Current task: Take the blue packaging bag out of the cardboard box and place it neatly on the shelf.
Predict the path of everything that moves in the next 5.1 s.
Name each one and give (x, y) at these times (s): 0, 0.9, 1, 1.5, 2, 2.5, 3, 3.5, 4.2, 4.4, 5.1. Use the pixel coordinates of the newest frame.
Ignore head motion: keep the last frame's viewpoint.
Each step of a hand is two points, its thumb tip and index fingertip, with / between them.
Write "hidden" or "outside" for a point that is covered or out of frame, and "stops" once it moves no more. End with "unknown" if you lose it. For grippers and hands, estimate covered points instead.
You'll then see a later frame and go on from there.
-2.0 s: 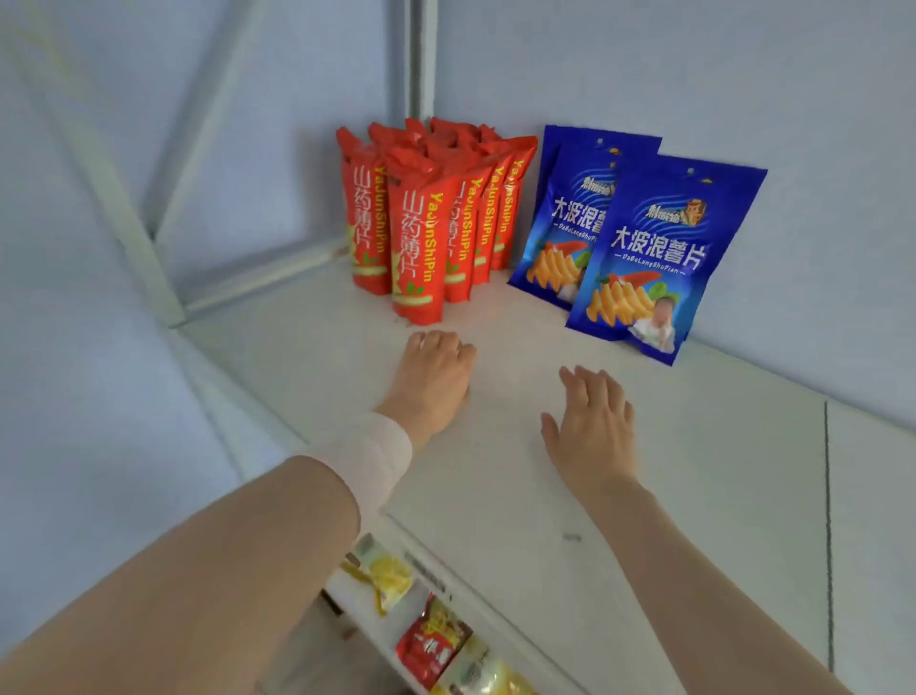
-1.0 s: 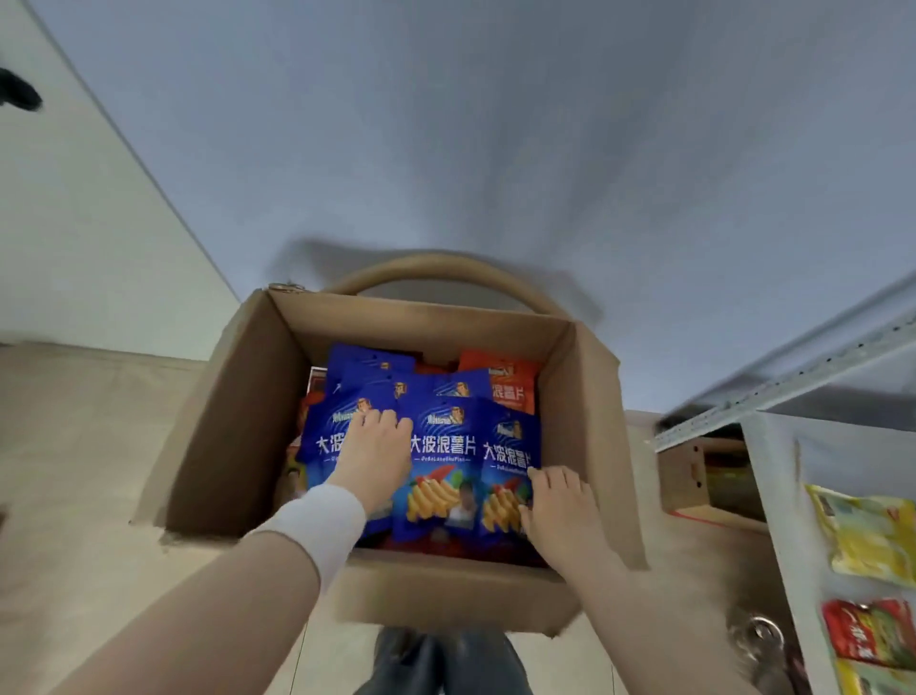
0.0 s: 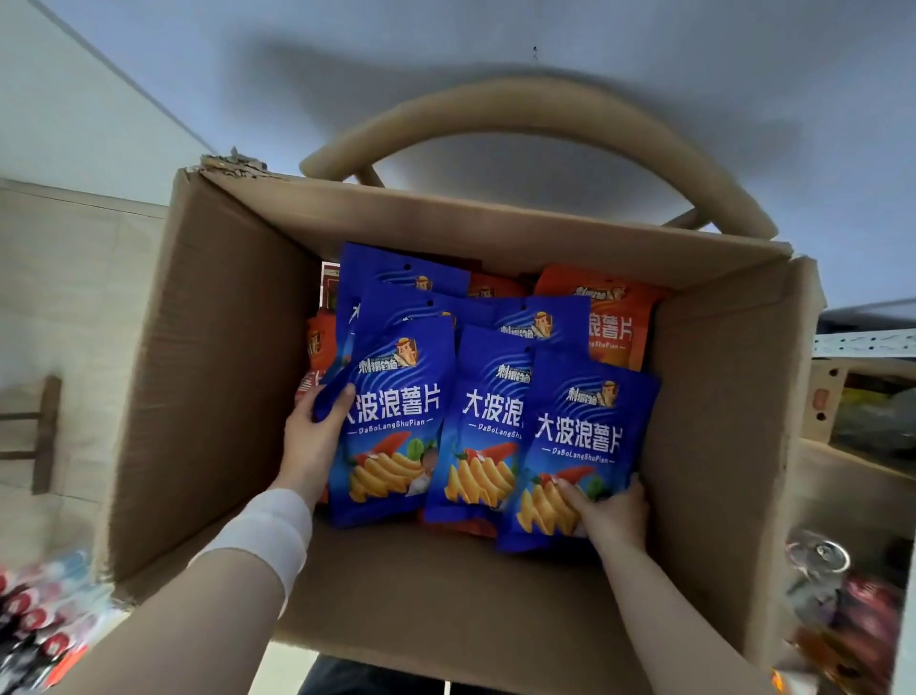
blue chip bag: (394, 423) (501, 388) (806, 462) hidden hidden hidden hidden hidden hidden hidden hidden
blue chip bag: (578, 450) outside outside hidden hidden hidden hidden hidden hidden hidden hidden
blue chip bag: (411, 305) (411, 305) (411, 305) (411, 305) (411, 305) (411, 305) (411, 305) (411, 305) (411, 305) (411, 305) (409, 383)
blue chip bag: (485, 430) (485, 430) (485, 430) (485, 430) (485, 430) (485, 430) (485, 430) (485, 430) (485, 430) (485, 430) (511, 433)
left hand: (354, 384)/(342, 380) (407, 322)/(405, 390) (792, 350)/(728, 495) unknown
right hand: (547, 484)/(618, 474) (738, 664)/(764, 673) outside unknown

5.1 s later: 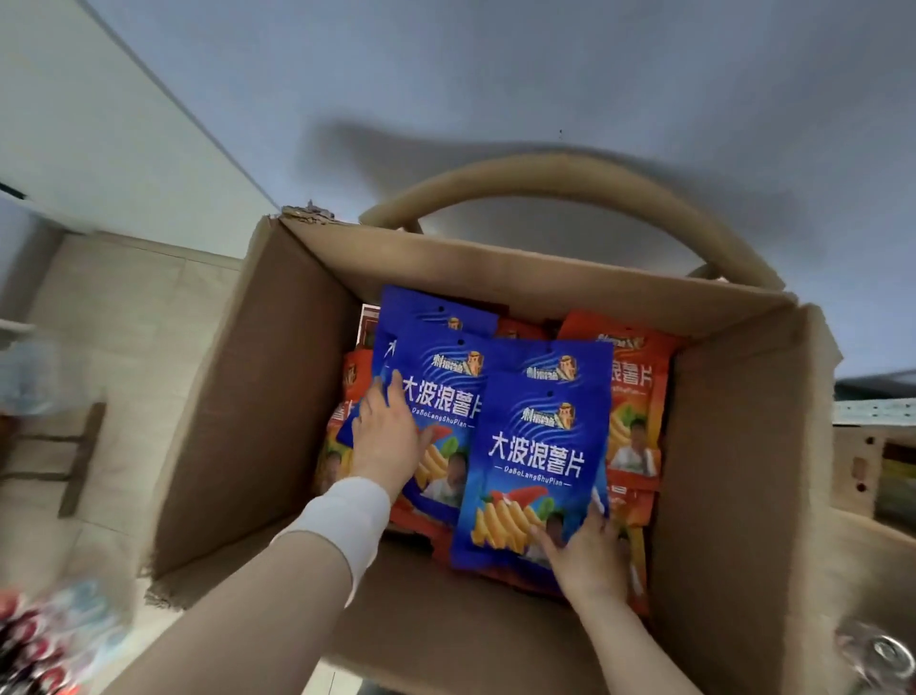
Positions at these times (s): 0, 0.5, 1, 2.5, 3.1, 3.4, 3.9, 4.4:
blue chip bag: (532, 476) (536, 475) (663, 524) hidden hidden hidden hidden hidden
left hand: (440, 418)/(392, 366) (429, 397)/(408, 383) (421, 363)/(408, 349) unknown
right hand: (530, 520)/(593, 494) (520, 519)/(547, 506) (620, 562)/(647, 540) unknown

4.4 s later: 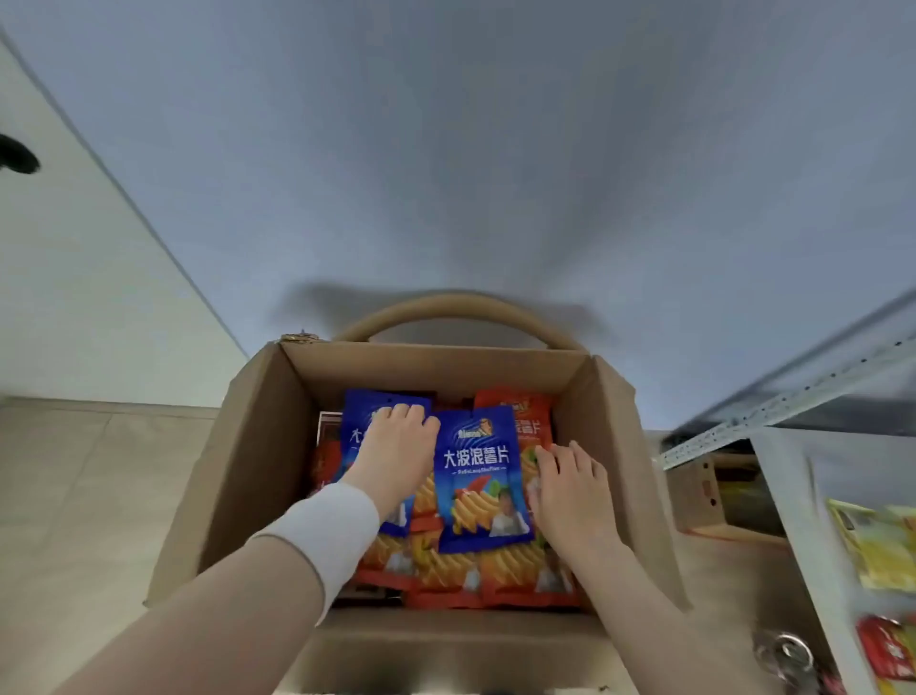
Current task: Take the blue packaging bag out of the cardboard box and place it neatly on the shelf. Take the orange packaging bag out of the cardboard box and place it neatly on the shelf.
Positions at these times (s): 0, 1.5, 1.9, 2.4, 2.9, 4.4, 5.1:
blue chip bag: (372, 437) (423, 437) (791, 410) outside outside outside outside
blue chip bag: (479, 477) (545, 500) outside outside outside outside outside
left hand: (427, 442)/(430, 421) (406, 409)/(397, 396) (830, 389)/(804, 367) outside outside outside (314, 503)/(297, 480)
right hand: (531, 522)/(543, 480) (514, 513)/(537, 510) outside outside outside outside (447, 537)/(463, 495)

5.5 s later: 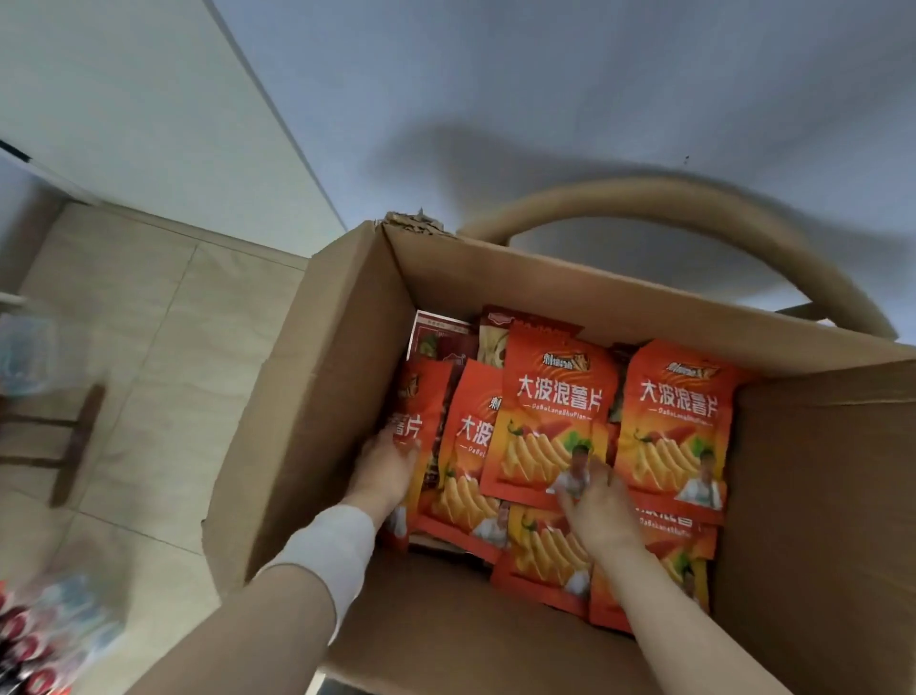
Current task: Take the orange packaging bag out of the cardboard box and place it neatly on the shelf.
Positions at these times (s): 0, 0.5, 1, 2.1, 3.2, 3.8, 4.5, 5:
orange chip bag: (411, 437) (427, 451) (442, 460) outside hidden hidden hidden hidden
orange chip bag: (548, 416) (540, 418) (578, 449) outside hidden hidden hidden hidden
left hand: (419, 433)/(402, 422) (423, 442)/(390, 425) (441, 437)/(385, 415) outside unknown
right hand: (558, 478)/(593, 456) (537, 454)/(555, 461) (582, 491)/(594, 507) outside unknown

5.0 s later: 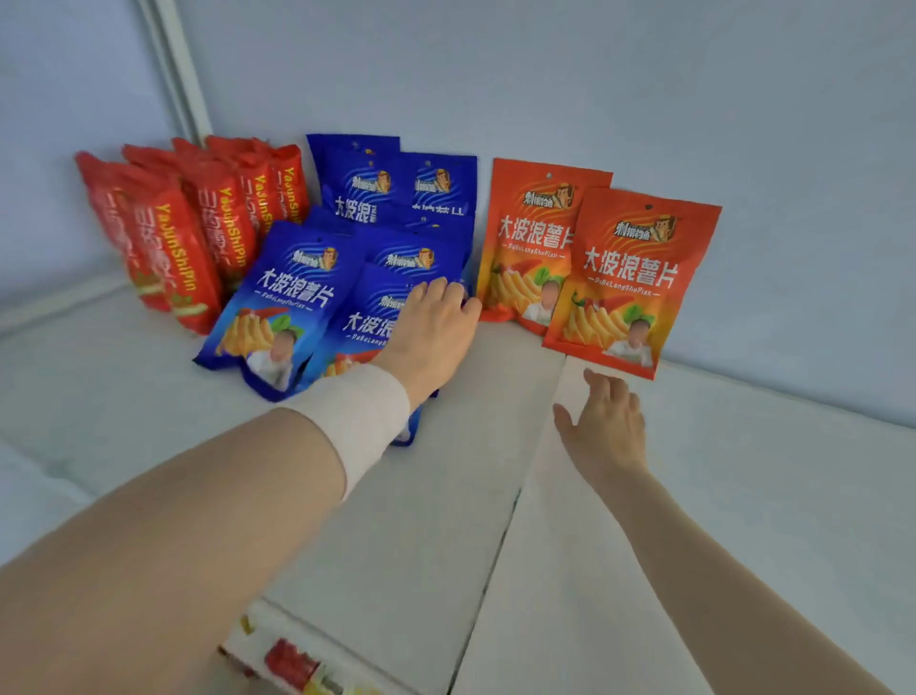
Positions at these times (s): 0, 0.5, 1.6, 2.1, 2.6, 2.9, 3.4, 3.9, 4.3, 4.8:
orange chip bag: hidden hidden hidden hidden hidden hidden hidden outside (457, 362) (531, 271)
orange chip bag: hidden hidden hidden hidden outside hidden hidden outside (667, 488) (645, 308)
left hand: (453, 326)/(462, 302) outside unknown
right hand: (559, 398)/(589, 362) outside unknown

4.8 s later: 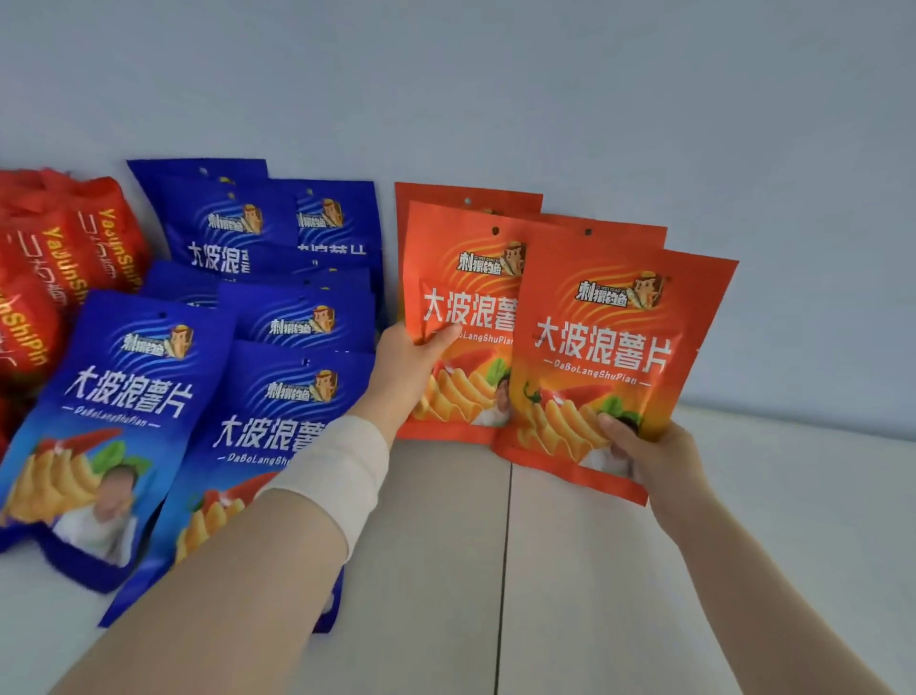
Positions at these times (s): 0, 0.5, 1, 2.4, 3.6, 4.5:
orange chip bag: (608, 365) (584, 341) (583, 347) hidden hidden hidden
left hand: (458, 322)/(445, 311) (453, 316)/(401, 286) (455, 379)/(457, 338) unknown
right hand: (594, 411)/(609, 409) (576, 380)/(605, 378) (569, 432)/(615, 383) unknown

